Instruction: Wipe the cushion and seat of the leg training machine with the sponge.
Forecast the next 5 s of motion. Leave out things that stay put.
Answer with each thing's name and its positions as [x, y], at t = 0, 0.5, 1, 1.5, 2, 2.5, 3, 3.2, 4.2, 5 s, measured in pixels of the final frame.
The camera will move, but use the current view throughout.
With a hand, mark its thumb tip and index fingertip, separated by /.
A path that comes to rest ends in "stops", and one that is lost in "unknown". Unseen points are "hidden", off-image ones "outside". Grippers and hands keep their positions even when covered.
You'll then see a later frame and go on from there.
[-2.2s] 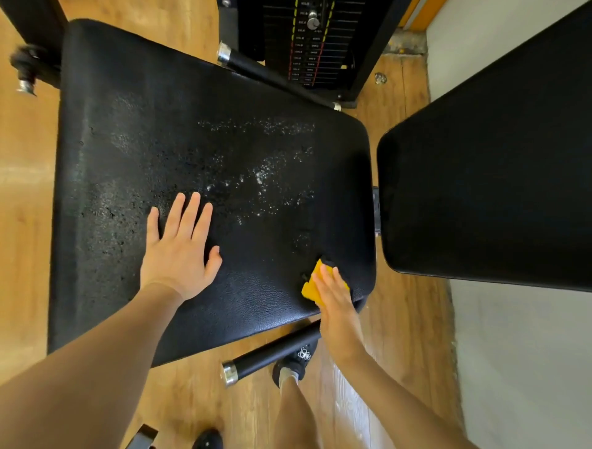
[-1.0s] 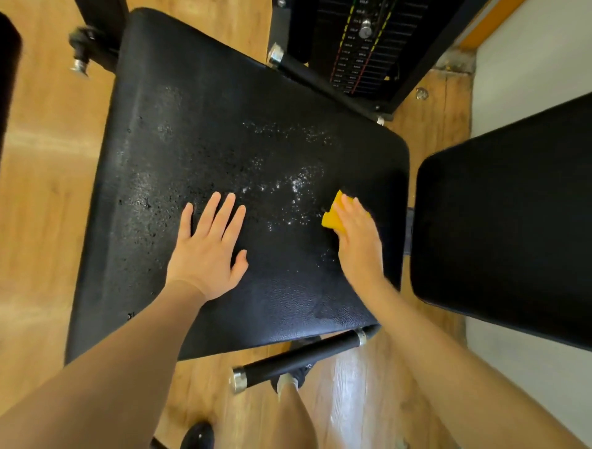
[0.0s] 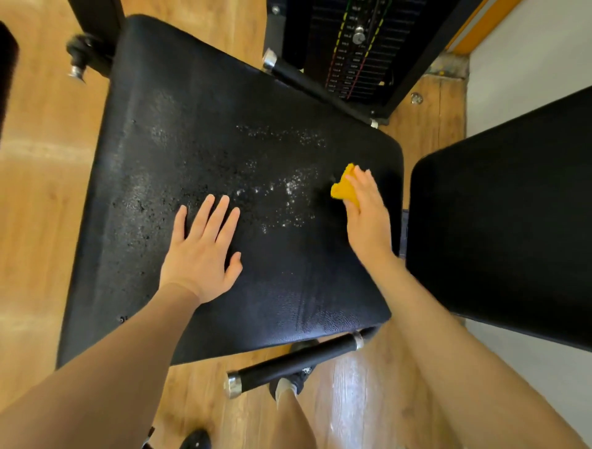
yellow sponge with black edging: [346, 186] [317, 176] [293, 320] [315, 222] [314, 126] [279, 284] [271, 343] [295, 240] [268, 247] [266, 318]
right hand: [346, 197]/[348, 169] [326, 188]/[323, 156] [298, 344]/[281, 303] [321, 236]/[318, 206] [318, 138]/[318, 109] [283, 301]/[268, 271] [283, 362]/[254, 333] [305, 254]/[297, 222] [282, 269]/[265, 237] [274, 334]/[256, 309]

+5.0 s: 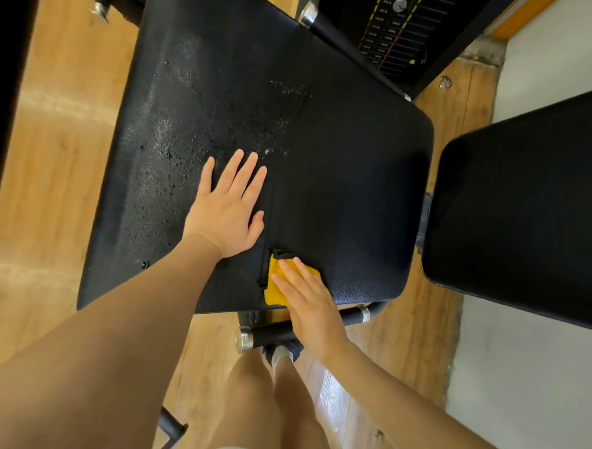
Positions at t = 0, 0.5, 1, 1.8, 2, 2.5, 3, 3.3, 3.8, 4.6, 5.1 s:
yellow sponge with black edging: [282, 280] [278, 304] [341, 156] [261, 179] [249, 270] [259, 293] [286, 113] [240, 215] [261, 179] [229, 286] [241, 164]
left hand: [261, 210]/[255, 170] [265, 206]/[263, 158] [244, 214]/[229, 167] [283, 292]/[193, 297] [283, 310]/[195, 298] [284, 313]/[195, 297] [287, 294]/[195, 299] [287, 297]/[196, 295] [286, 297]/[194, 296] [289, 299]/[190, 322] [281, 298]/[197, 296]
right hand: [289, 296]/[274, 269] [290, 322]/[264, 294] [345, 169]/[340, 146] [267, 193]/[252, 158] [263, 285]/[231, 262] [286, 292]/[247, 301] [318, 112]/[278, 105] [269, 208]/[228, 214] [294, 163]/[251, 183] [260, 268]/[227, 296] [270, 156]/[228, 158]

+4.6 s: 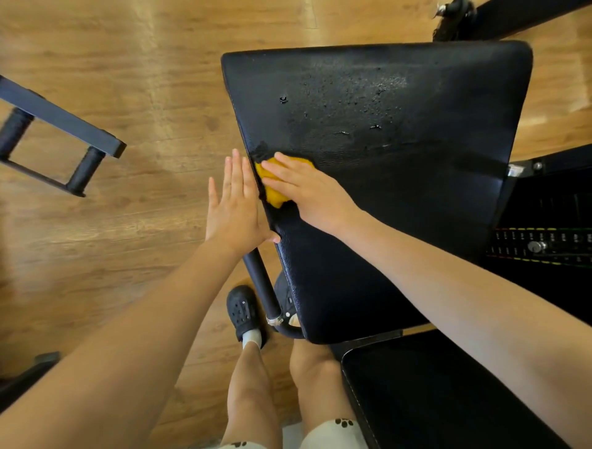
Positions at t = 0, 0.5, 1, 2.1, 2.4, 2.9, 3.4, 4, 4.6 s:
yellow sponge with black edging: [278, 180] [386, 155] [334, 169] [317, 164] [419, 142] [263, 146] [348, 124] [376, 129] [495, 101]
left hand: [283, 238]/[240, 155] [277, 232]/[269, 153] [276, 234]/[266, 152] [270, 234]/[269, 154] [280, 232]/[259, 167] [282, 231]/[236, 169] [292, 227]/[262, 154] [288, 227]/[284, 147] [283, 201]/[298, 146]
right hand: [301, 202]/[270, 181] [402, 176]/[388, 142] [354, 187]/[330, 163] [328, 186]/[313, 155] [416, 153]/[432, 126] [268, 163]/[253, 146] [368, 148]/[349, 113] [391, 153]/[377, 118] [491, 112]/[518, 91]

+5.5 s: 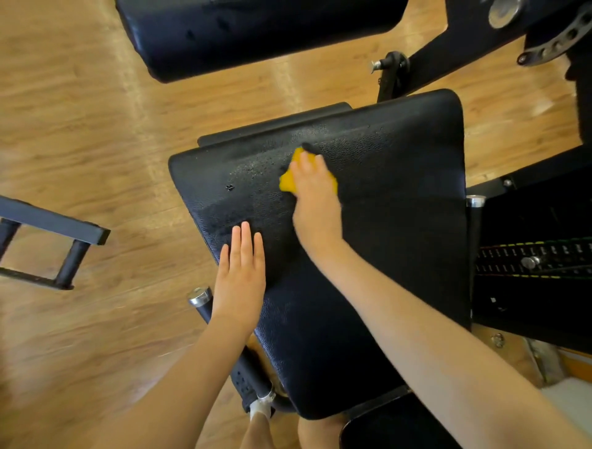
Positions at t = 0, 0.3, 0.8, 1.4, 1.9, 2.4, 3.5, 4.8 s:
yellow sponge with black edging: [300, 173] [262, 189] [225, 191] [210, 205] [181, 165] [192, 173] [326, 129] [397, 116]
left hand: [251, 280]/[251, 226] [252, 287]/[246, 231] [260, 301]/[215, 235] [254, 297]/[214, 236] [247, 291]/[211, 239] [248, 286]/[212, 238] [248, 289]/[216, 237] [323, 184]/[293, 121]
right hand: [303, 191]/[297, 153] [278, 202]/[264, 175] [231, 207]/[211, 176] [218, 216]/[191, 200] [189, 175]/[166, 152] [204, 186]/[179, 163] [338, 141]/[327, 118] [406, 130]/[402, 101]

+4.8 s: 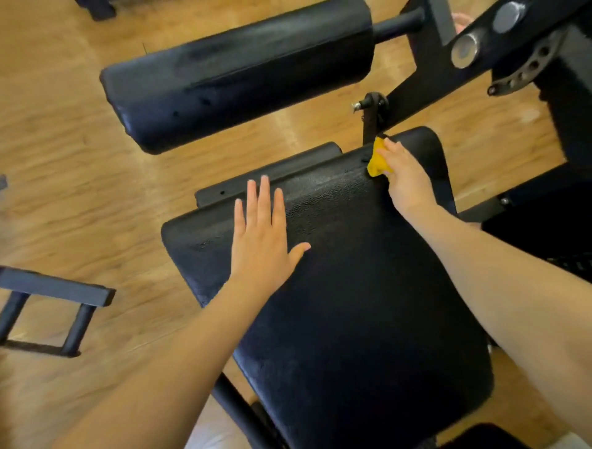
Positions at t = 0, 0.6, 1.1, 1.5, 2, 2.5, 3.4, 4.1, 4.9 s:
yellow sponge with black edging: [378, 158] [416, 121] [379, 136] [443, 208] [421, 168] [477, 357] [394, 173] [392, 166] [353, 161]
left hand: [311, 237]/[274, 181] [319, 217]/[305, 183] [314, 218]/[301, 182] [314, 219]/[303, 183] [312, 220]/[303, 183] [314, 219]/[304, 179] [312, 219]/[305, 181] [312, 219]/[304, 182] [312, 220]/[302, 185]
right hand: [389, 171]/[381, 144] [422, 130]/[418, 123] [387, 147]/[383, 124] [440, 220]/[447, 202] [420, 187]/[431, 159] [467, 371]/[492, 359] [387, 174]/[409, 165] [392, 175]/[402, 157] [347, 177]/[348, 158]

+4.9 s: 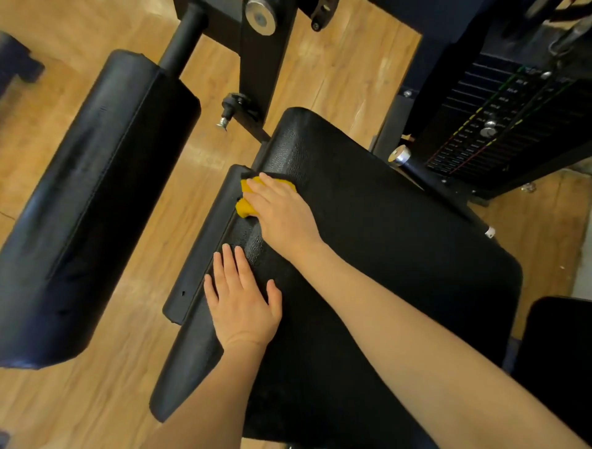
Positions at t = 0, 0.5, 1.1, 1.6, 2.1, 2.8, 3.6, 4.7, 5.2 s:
yellow sponge with black edging: [255, 196] [375, 250] [495, 310] [489, 323] [314, 228] [231, 226] [220, 247] [271, 262] [447, 327]
left hand: [268, 279]/[233, 252] [268, 281]/[232, 251] [268, 281]/[231, 248] [267, 281]/[230, 248] [267, 281]/[230, 249] [268, 279]/[233, 252] [223, 332]/[211, 292] [226, 336]/[215, 291] [233, 339]/[228, 295]
right hand: [263, 215]/[249, 196] [383, 270]/[376, 240] [493, 324]/[506, 304] [485, 328]/[505, 316] [305, 239]/[315, 214] [233, 228]/[223, 214] [219, 257]/[219, 230] [282, 280]/[273, 252] [448, 348]/[451, 322]

